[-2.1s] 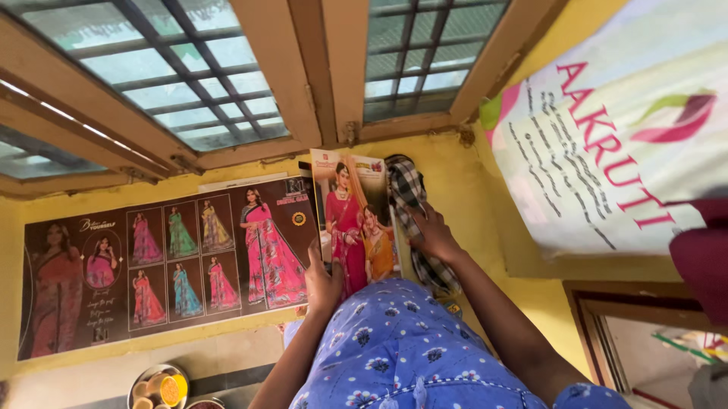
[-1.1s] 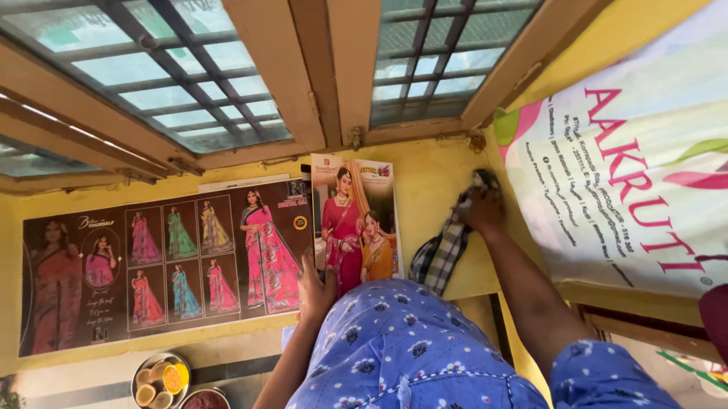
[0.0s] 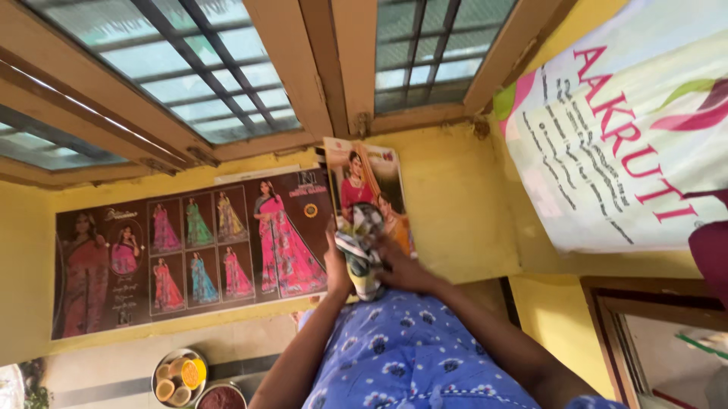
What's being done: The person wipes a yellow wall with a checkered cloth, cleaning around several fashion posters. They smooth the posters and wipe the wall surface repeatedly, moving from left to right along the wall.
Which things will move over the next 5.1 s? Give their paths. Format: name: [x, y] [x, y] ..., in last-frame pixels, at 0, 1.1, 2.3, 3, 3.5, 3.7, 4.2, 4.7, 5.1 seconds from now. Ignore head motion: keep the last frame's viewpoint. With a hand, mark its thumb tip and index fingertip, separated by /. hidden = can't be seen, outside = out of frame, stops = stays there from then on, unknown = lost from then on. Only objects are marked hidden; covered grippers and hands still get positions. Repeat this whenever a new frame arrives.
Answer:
checkered cloth: [362, 248] [397, 291] [432, 285] [453, 290] [462, 287] [456, 285] [429, 291] [398, 291] [409, 286]
folded poster of two women in red and orange sarees: [371, 195] [381, 213] [405, 199] [410, 198] [460, 198] [461, 202] [460, 195] [449, 206] [453, 207]
white-bordered poster with six colourful saree panels: hidden hidden [366, 210] [360, 211] [358, 215] [356, 217] [352, 217] [343, 211] [354, 204]
left hand: [355, 246]/[329, 217] [359, 246]/[341, 214] [397, 261]/[355, 224] [383, 258]/[355, 230] [365, 262]/[349, 229] [354, 262]/[342, 227] [353, 259]/[339, 225] [350, 260]/[337, 227] [362, 263]/[349, 226]
right hand: [377, 276]/[369, 243] [392, 301]/[385, 273] [433, 254]/[444, 236] [462, 263]/[453, 250] [480, 275]/[502, 238] [489, 271]/[523, 249] [438, 259]/[439, 266] [403, 265]/[401, 276] [429, 259]/[422, 262]

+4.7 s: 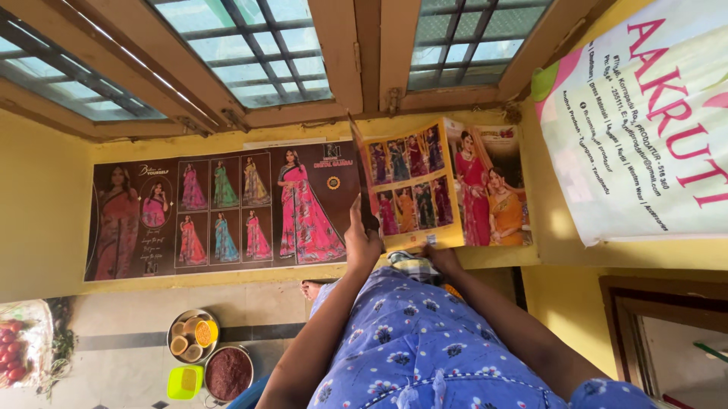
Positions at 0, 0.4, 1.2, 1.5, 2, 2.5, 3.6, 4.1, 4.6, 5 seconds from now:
checkered cloth: [412, 267] [424, 263] [435, 262] [437, 260] [444, 257] [442, 255] [375, 248] [367, 254] [354, 260] [363, 253]
folded poster of two women in red and orange sarees: [472, 185] [476, 186] [487, 192] [483, 192] [485, 194] [482, 193] stops
white-bordered poster with six colourful saree panels: [364, 180] [376, 172] [404, 190] [401, 188] [398, 192] stops
left hand: [368, 229]/[357, 195] [380, 233]/[369, 195] [403, 233]/[405, 202] [402, 249]/[406, 225] [397, 271]/[411, 251] [396, 272]/[406, 248] [364, 254]/[367, 243] [357, 263]/[357, 250] [332, 264]/[337, 255] [336, 271]/[336, 260]
right hand: [420, 241]/[416, 253] [447, 237]/[439, 241] [458, 245]/[453, 248] [458, 241]/[452, 243] [468, 245]/[457, 242] [471, 245]/[467, 243] [415, 233]/[428, 177] [432, 237]/[427, 180] [413, 248]/[432, 201] [427, 246]/[409, 220]

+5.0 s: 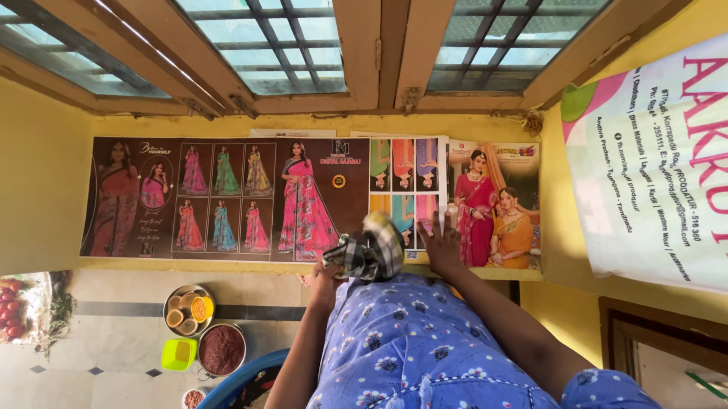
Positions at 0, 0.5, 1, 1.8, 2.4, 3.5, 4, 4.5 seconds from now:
checkered cloth: [367, 250] [371, 249] [368, 250] [375, 246] [382, 241] [348, 250] [391, 197] [394, 188]
folded poster of two women in red and orange sarees: [494, 207] [491, 191] stops
left hand: [338, 266]/[339, 255] [341, 267]/[342, 257] [337, 270]/[337, 257] [351, 277]/[355, 256] [354, 271]/[362, 259] [329, 244]/[337, 231] [374, 270]/[373, 240] [372, 257]/[380, 244]
right hand: [432, 248]/[417, 221] [436, 256]/[421, 216] [435, 253]/[420, 218] [375, 191]/[376, 164] [359, 153]/[360, 120] [356, 263]/[352, 236] [383, 232]/[393, 174] [378, 237]/[371, 199]

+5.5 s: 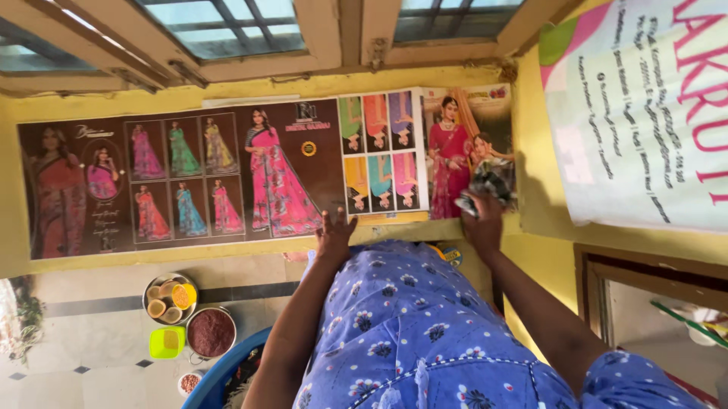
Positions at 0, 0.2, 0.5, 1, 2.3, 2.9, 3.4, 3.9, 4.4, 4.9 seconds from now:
checkered cloth: [489, 185] [424, 201] [422, 196] [505, 238] [383, 178] [390, 179] [389, 175] stops
white paper sheet: [250, 100] [250, 100] [250, 100] [250, 100] [250, 100] [250, 100] [247, 120] [247, 116] hidden hidden
left hand: [350, 249]/[356, 219] [346, 245]/[358, 217] [342, 243]/[351, 222] [342, 239]/[352, 219] [351, 235]/[353, 229] [294, 168]/[282, 146] [255, 148]/[249, 122] [252, 146]/[249, 119] [256, 164]/[229, 140] [283, 245]/[235, 245]
right hand: [462, 215]/[465, 198] [401, 242]/[398, 219] [398, 241]/[386, 216] [496, 264]/[490, 248] [395, 208]/[390, 168] [401, 202]/[396, 165] [404, 199]/[397, 162] [405, 198]/[401, 161] stops

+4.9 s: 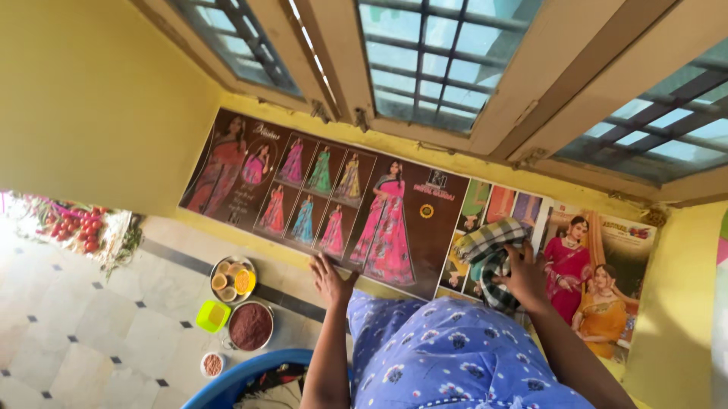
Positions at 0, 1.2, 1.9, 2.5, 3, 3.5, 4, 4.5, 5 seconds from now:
checkered cloth: [494, 257] [477, 246] [471, 244] [511, 246] [587, 297] [599, 302] stops
left hand: [358, 273]/[319, 252] [431, 278]/[442, 260] [429, 277]/[442, 263] [428, 272]/[436, 258] [423, 276]/[433, 260] [422, 279]/[434, 263] [420, 271]/[438, 258] [422, 278]/[435, 257] [424, 278]/[434, 264]
right hand: [493, 281]/[505, 246] [482, 265]/[501, 239] [461, 275]/[455, 260] [488, 276]/[507, 249] [550, 309]/[592, 293] [490, 294]/[525, 262] [498, 314]/[521, 271] [498, 317]/[522, 274] [482, 304]/[522, 260]

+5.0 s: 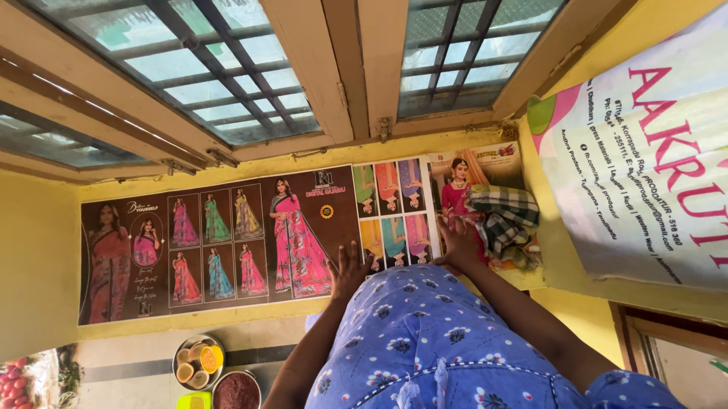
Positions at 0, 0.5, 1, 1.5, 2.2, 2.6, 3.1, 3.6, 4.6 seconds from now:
checkered cloth: [504, 220] [504, 220] [504, 220] [504, 220] [504, 220] [504, 220] [504, 220] [505, 201] [477, 180]
left hand: [368, 271]/[371, 253] [367, 270]/[374, 253] [366, 266]/[375, 250] [365, 267]/[374, 253] [365, 269]/[370, 251] [367, 267]/[372, 251] [371, 259]/[373, 249] [373, 252]/[395, 231] [412, 222]/[431, 213]
right hand: [425, 267]/[438, 213] [425, 264]/[436, 211] [428, 258]/[436, 213] [428, 261]/[430, 214] [430, 266]/[432, 215] [419, 262]/[431, 214] [424, 264]/[431, 217] [482, 226]/[496, 200] [471, 196]/[469, 179]

